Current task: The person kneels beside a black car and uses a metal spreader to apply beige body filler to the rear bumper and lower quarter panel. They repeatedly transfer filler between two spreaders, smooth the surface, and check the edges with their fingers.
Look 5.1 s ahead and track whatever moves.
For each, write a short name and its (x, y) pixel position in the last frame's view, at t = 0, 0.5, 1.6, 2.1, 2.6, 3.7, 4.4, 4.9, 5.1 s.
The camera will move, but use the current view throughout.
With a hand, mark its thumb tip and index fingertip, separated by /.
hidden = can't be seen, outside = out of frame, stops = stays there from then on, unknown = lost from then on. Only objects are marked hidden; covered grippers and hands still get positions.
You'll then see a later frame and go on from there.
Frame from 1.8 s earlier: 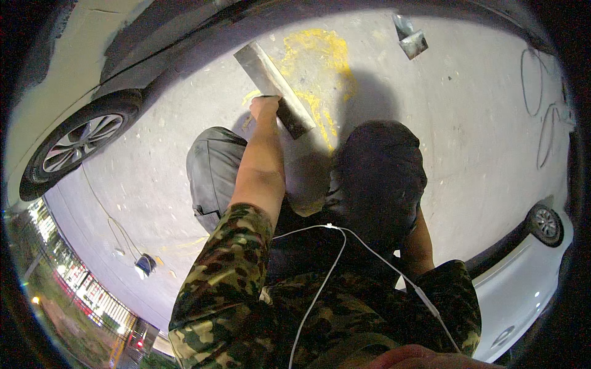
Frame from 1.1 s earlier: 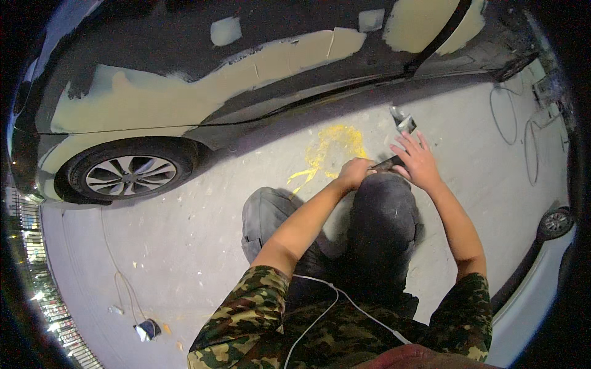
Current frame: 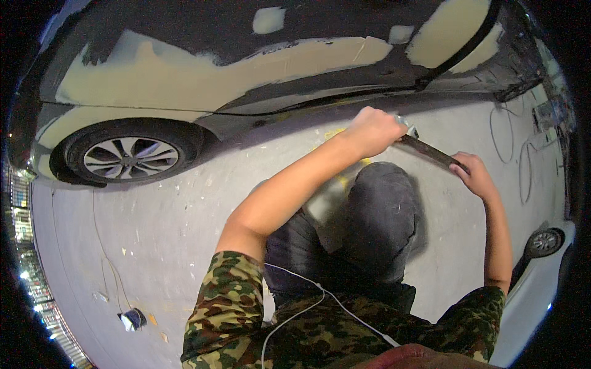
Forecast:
long rusty metal spreader: (420, 148) (336, 87) (320, 64) (321, 76) (326, 92) (321, 64) (319, 78) (328, 94) (328, 78)
left hand: (394, 141)/(393, 133) (290, 118)/(313, 99) (283, 89)/(300, 69) (285, 101)/(301, 85) (284, 117)/(301, 100) (272, 94)/(289, 73) (279, 100)/(292, 85) (281, 120)/(296, 102) (273, 108)/(289, 85)
right hand: (453, 166)/(451, 160) (388, 98)/(373, 83) (369, 72)/(353, 56) (363, 85)/(349, 71) (362, 101)/(348, 87) (369, 77)/(355, 61) (355, 85)/(343, 73) (363, 102)/(350, 90) (369, 89)/(355, 74)

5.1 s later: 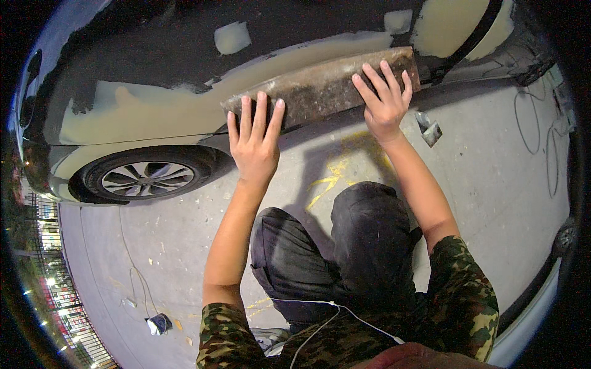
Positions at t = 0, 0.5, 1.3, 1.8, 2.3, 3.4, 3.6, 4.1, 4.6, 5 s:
long rusty metal spreader: (322, 88) (310, 73) (319, 96) (329, 97) (313, 73) (321, 85) (316, 69) (320, 90) (324, 97) (335, 110)
left hand: (267, 128)/(279, 102) (259, 109)/(270, 85) (277, 124)/(286, 106) (276, 135)/(287, 112) (260, 107)/(270, 82) (266, 121)/(276, 97) (259, 104)/(270, 78) (275, 117)/(283, 99) (281, 124)/(290, 107) (287, 140)/(298, 118)
right hand: (373, 92)/(353, 78) (360, 73)/(340, 61) (359, 95)/(342, 85) (375, 102)/(358, 89) (366, 71)/(346, 57) (377, 86)/(357, 70) (372, 70)/(351, 53) (364, 88)/(348, 78) (362, 95)/(346, 86) (370, 110)/(354, 97)

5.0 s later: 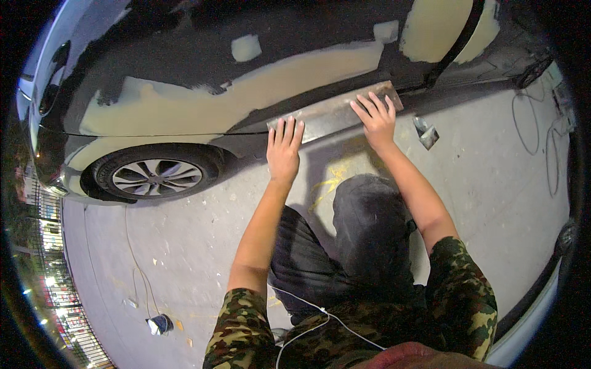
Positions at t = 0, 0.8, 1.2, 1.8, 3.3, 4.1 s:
long rusty metal spreader: (335, 113) (310, 85) (311, 105) (301, 88) (282, 92) (290, 112)
left hand: (291, 141)/(302, 121) (263, 114)/(272, 95) (271, 129)/(278, 114) (256, 124)/(269, 101) (243, 129)/(253, 106) (260, 134)/(267, 119)
right hand: (368, 114)/(352, 102) (356, 81)/(337, 70) (351, 100)/(335, 93) (355, 91)/(332, 74) (332, 93)/(307, 79) (322, 107)/(308, 101)

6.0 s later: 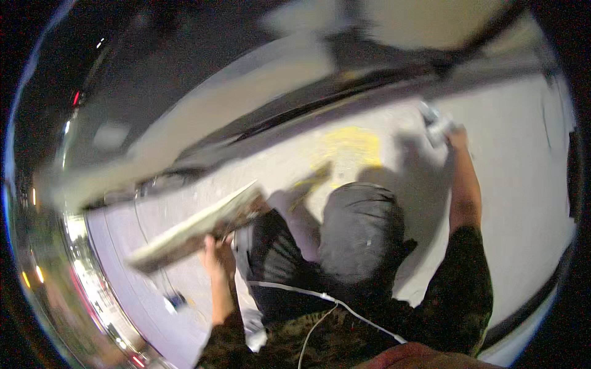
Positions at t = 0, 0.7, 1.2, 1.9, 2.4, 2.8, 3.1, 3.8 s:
long rusty metal spreader: (199, 231) (246, 228) (359, 156) (373, 166) (369, 172) (367, 172) (361, 167) (374, 125)
small metal spreader: (440, 130) (470, 129) (516, 66) (452, 1) (431, 14) (418, 23) (416, 35) (483, 82)
left hand: (203, 238)/(213, 233) (262, 232)/(277, 224) (382, 156)/(379, 150) (391, 160)/(394, 163) (387, 171)/(379, 168) (384, 172)/(373, 168) (380, 167)/(366, 164) (386, 132)/(382, 115)
right hand: (446, 131)/(451, 127) (478, 135)/(474, 124) (501, 82)/(503, 59) (417, 13)/outside (403, 34)/(404, 15) (399, 46)/(397, 30) (403, 58)/(398, 41) (472, 76)/(468, 90)

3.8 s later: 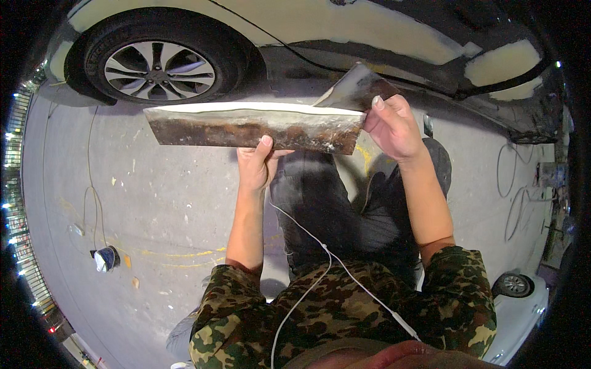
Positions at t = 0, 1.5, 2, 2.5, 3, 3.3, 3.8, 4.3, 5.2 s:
long rusty metal spreader: (255, 127) (250, 117) (255, 126) (240, 147) (249, 142) (255, 135) (259, 109) (221, 97) (207, 80)
small metal spreader: (358, 89) (381, 114) (366, 101) (345, 110) (313, 118) (299, 113) (347, 104) (461, 162) (465, 173)
left hand: (265, 137)/(268, 120) (262, 135)/(268, 127) (279, 141)/(281, 142) (295, 150)/(296, 144) (314, 163)/(308, 153) (309, 156)/(306, 144) (271, 133)/(270, 123) (221, 114)/(222, 113) (225, 83)/(216, 76)
right hand: (374, 97)/(364, 110) (399, 116)/(391, 104) (383, 98)/(378, 100) (358, 102)/(354, 107) (325, 104)/(318, 105) (313, 98)/(304, 100) (364, 103)/(367, 109) (474, 168)/(470, 158) (478, 176)/(474, 165)

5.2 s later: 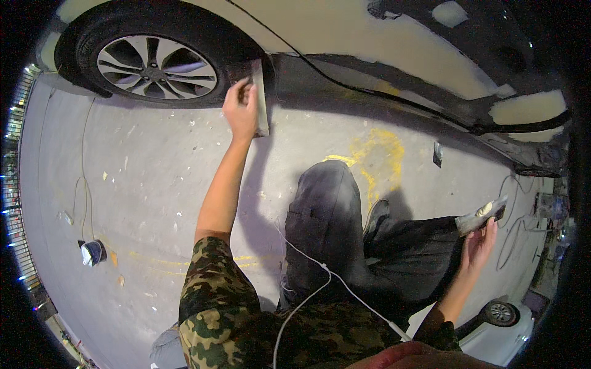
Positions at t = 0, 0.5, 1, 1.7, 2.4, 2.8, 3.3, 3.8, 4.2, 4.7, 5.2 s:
long rusty metal spreader: (256, 99) (256, 122) stops
small metal spreader: (481, 216) (480, 213) (478, 210) (478, 210) (477, 210) (476, 209) (475, 209) (473, 209) (472, 210) (471, 207) (469, 204)
left hand: (253, 90)/(243, 81) (268, 55)/(265, 54) (264, 56)/(263, 56) (270, 58)/(261, 57) (263, 57)/(258, 59) (241, 57)/(251, 66) (272, 70)/(258, 55) (261, 69)/(260, 80) (283, 70)/(253, 54) (254, 59)/(218, 33) (259, 55)/(249, 30)
right hand: (492, 220)/(490, 209) (490, 218)/(487, 207) (488, 217)/(485, 205) (488, 217)/(486, 206) (489, 215)/(485, 204) (487, 215)/(484, 203) (486, 215)/(484, 206) (485, 216)/(482, 205) (484, 213)/(481, 204) (482, 209)/(479, 201) (481, 210)/(477, 199)

